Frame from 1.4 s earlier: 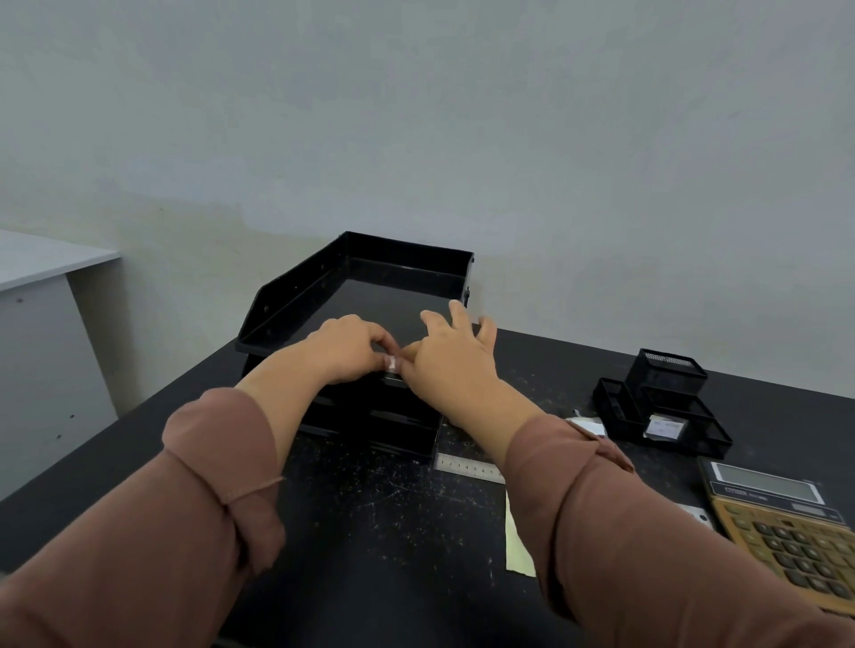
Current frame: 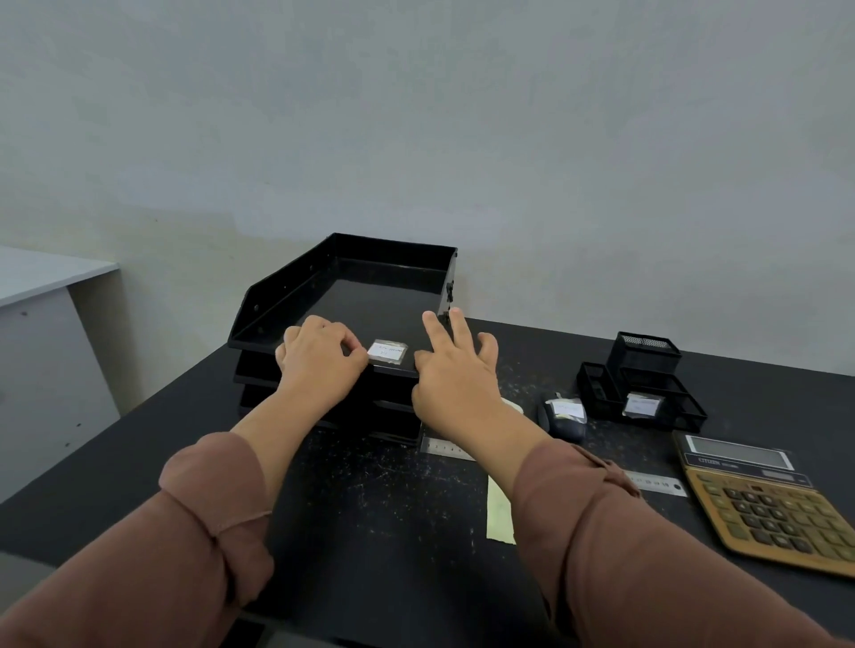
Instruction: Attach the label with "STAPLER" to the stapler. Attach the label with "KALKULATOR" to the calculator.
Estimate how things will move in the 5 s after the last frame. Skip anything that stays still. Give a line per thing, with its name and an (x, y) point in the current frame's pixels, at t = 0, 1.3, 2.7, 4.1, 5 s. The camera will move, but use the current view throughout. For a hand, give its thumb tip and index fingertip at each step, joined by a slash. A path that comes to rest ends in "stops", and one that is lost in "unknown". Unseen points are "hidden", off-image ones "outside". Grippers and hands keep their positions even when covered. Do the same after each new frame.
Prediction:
left hand: (361, 347)/(362, 352) (552, 463)/(577, 472) (545, 525)/(598, 516) (548, 530)/(587, 518) (547, 535)/(579, 524)
right hand: (428, 380)/(420, 368) (610, 500)/(580, 481) (614, 522)/(578, 497) (594, 522)/(572, 501) (573, 538)/(566, 519)

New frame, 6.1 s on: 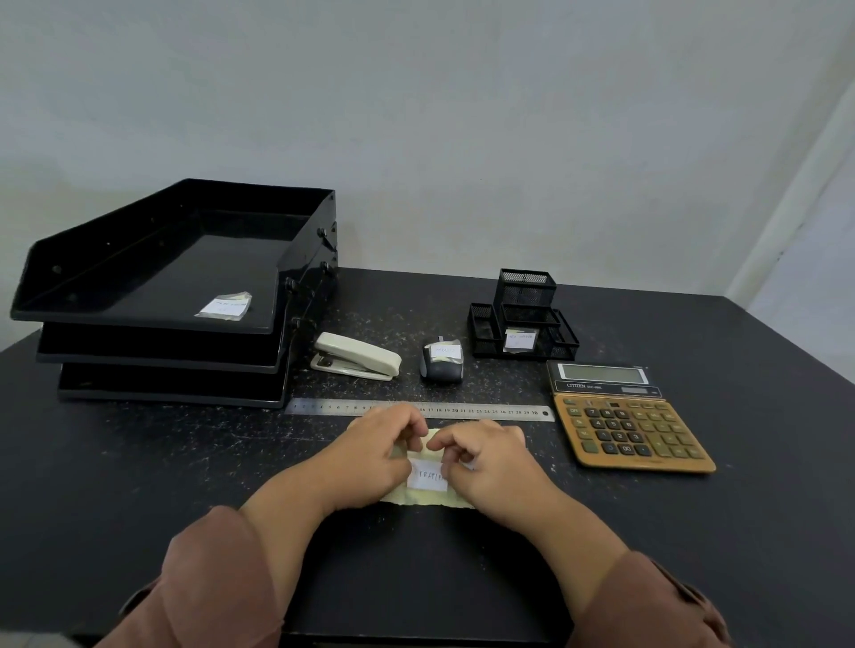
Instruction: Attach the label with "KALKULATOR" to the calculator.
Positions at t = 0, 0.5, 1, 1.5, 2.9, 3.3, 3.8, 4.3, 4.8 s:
white STAPLER label: (427, 476) (429, 412) (375, 347) (367, 347) (370, 351) (375, 351) (374, 351) (370, 350) (366, 348)
left hand: (402, 462)/(429, 441) (396, 382)/(402, 382) (365, 349)/(355, 339) (351, 343)/(356, 332) (338, 352)/(358, 348) (375, 352)/(383, 342) (358, 346)/(360, 345) (331, 355)/(346, 334) (421, 382)/(439, 369)
right hand: (442, 456)/(421, 447) (447, 411)/(444, 397) (394, 340)/(380, 340) (388, 342)/(365, 340) (357, 351)/(383, 351) (369, 351)/(383, 341) (369, 350)/(387, 347) (387, 360)/(383, 340) (461, 376)/(447, 365)

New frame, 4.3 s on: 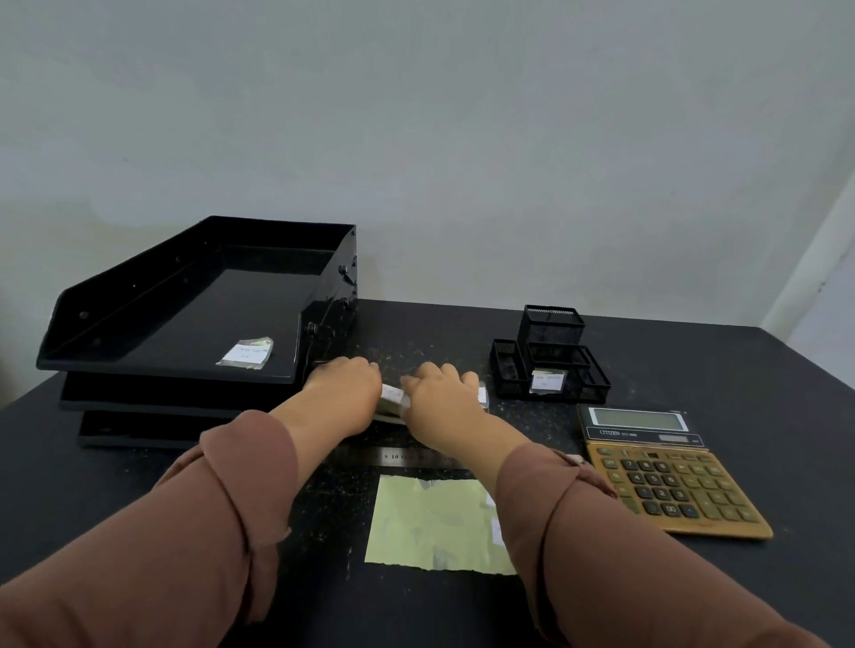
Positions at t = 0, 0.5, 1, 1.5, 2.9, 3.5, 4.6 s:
left hand: (352, 399)/(367, 376) (446, 432)/(464, 417) (454, 467)/(473, 470) (472, 478)/(485, 481) (476, 493)/(498, 482) stops
right hand: (409, 404)/(405, 382) (488, 427)/(473, 414) (526, 472)/(497, 460) (513, 486)/(485, 468) (507, 526)/(477, 482) (504, 528)/(477, 489) (505, 525)/(475, 489)

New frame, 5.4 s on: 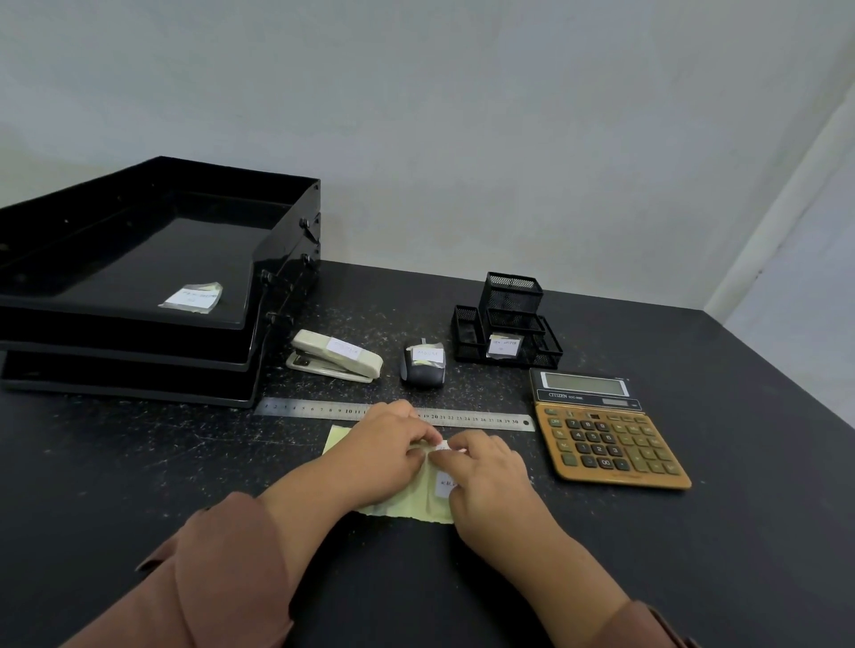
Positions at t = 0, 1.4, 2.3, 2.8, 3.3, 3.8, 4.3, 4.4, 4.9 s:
white KALKULATOR label: (445, 485) (456, 471) (472, 443) (466, 452) (458, 418) (463, 421) (495, 409) (507, 402) (548, 380)
left hand: (426, 442)/(447, 434) (434, 443)/(447, 432) (431, 432)/(427, 431) (452, 452)/(470, 436) (441, 430)/(456, 395) (448, 434)/(461, 396) (474, 416)/(490, 386) (486, 407)/(501, 376) (534, 387)/(542, 356)
right hand: (457, 475)/(424, 445) (461, 461)/(446, 453) (485, 429)/(503, 375) (479, 436)/(491, 378) (473, 441)/(478, 418) (474, 443)/(471, 400) (502, 427)/(493, 395) (516, 413)/(507, 385) (563, 382)/(549, 361)

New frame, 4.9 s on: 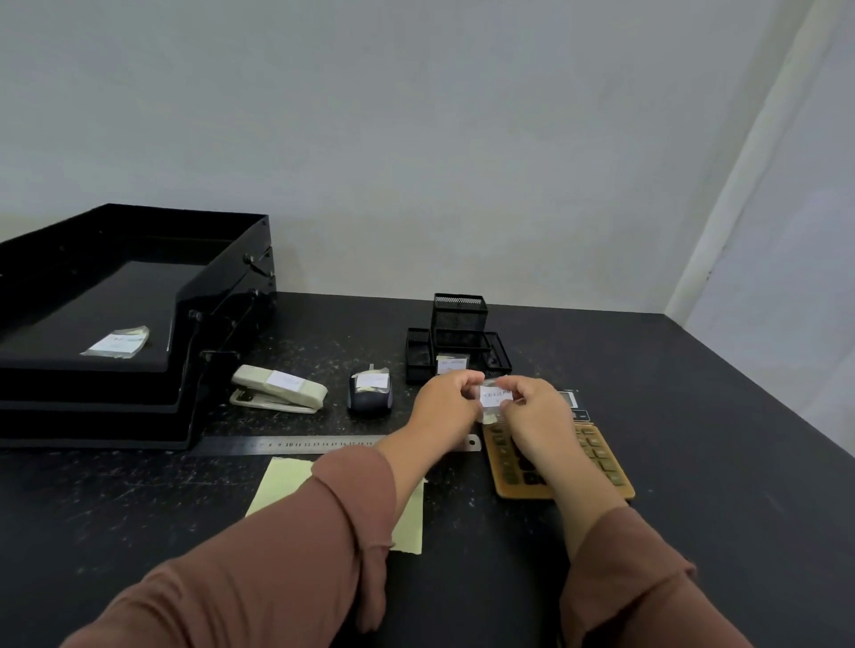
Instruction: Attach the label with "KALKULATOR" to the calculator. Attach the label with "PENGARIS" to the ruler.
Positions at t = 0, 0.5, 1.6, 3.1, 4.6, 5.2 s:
left hand: (478, 406)/(486, 374) (486, 401)/(490, 370) (479, 409)/(490, 381) (484, 414)/(485, 376) (355, 438)/(374, 427) (375, 465)/(381, 441)
right hand: (506, 399)/(494, 378) (510, 402)/(499, 380) (510, 400)/(503, 378) (518, 405)/(512, 378) (416, 455)/(391, 435) (414, 477)/(402, 441)

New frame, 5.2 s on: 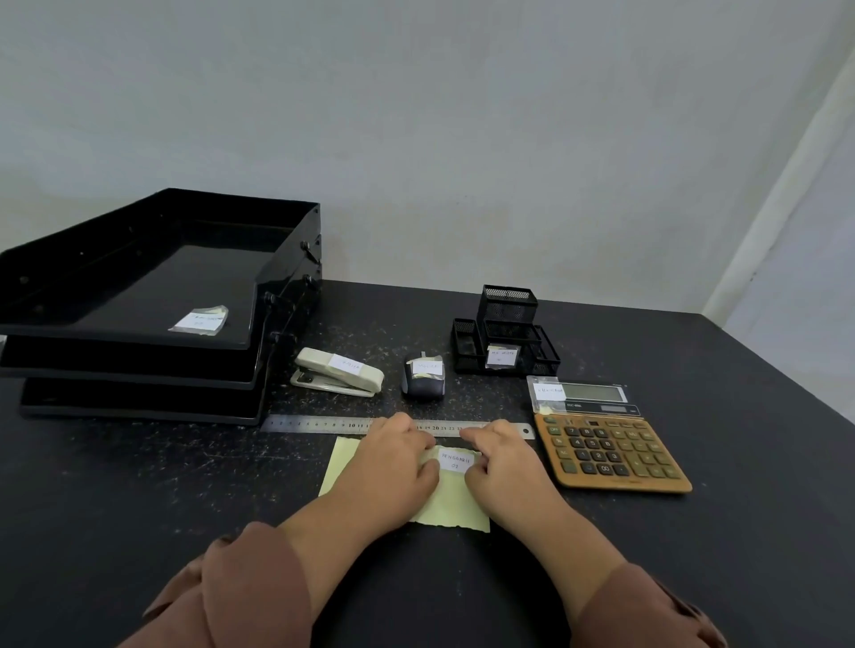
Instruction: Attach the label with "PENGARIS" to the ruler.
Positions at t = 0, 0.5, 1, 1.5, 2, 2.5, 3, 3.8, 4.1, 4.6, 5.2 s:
white PENGARIS label: (456, 461) (456, 461) (456, 461) (456, 461) (457, 461) (461, 459) (455, 466) (484, 427) (452, 453) stops
left hand: (437, 449)/(439, 427) (443, 452)/(441, 431) (449, 457)/(453, 436) (432, 443)/(437, 416) (431, 445)/(436, 433) (445, 453)/(456, 442) (452, 464)/(452, 441) (450, 465)/(451, 444) (426, 421)/(445, 419) (454, 454)/(444, 457) (453, 449)/(441, 457)
right hand: (474, 462)/(459, 427) (473, 466)/(454, 432) (474, 465)/(454, 433) (470, 468)/(457, 429) (469, 470)/(455, 429) (465, 474)/(452, 429) (468, 460)/(454, 456) (493, 419)/(487, 422) (458, 441)/(444, 435) (448, 445)/(442, 424) (453, 445)/(449, 451)

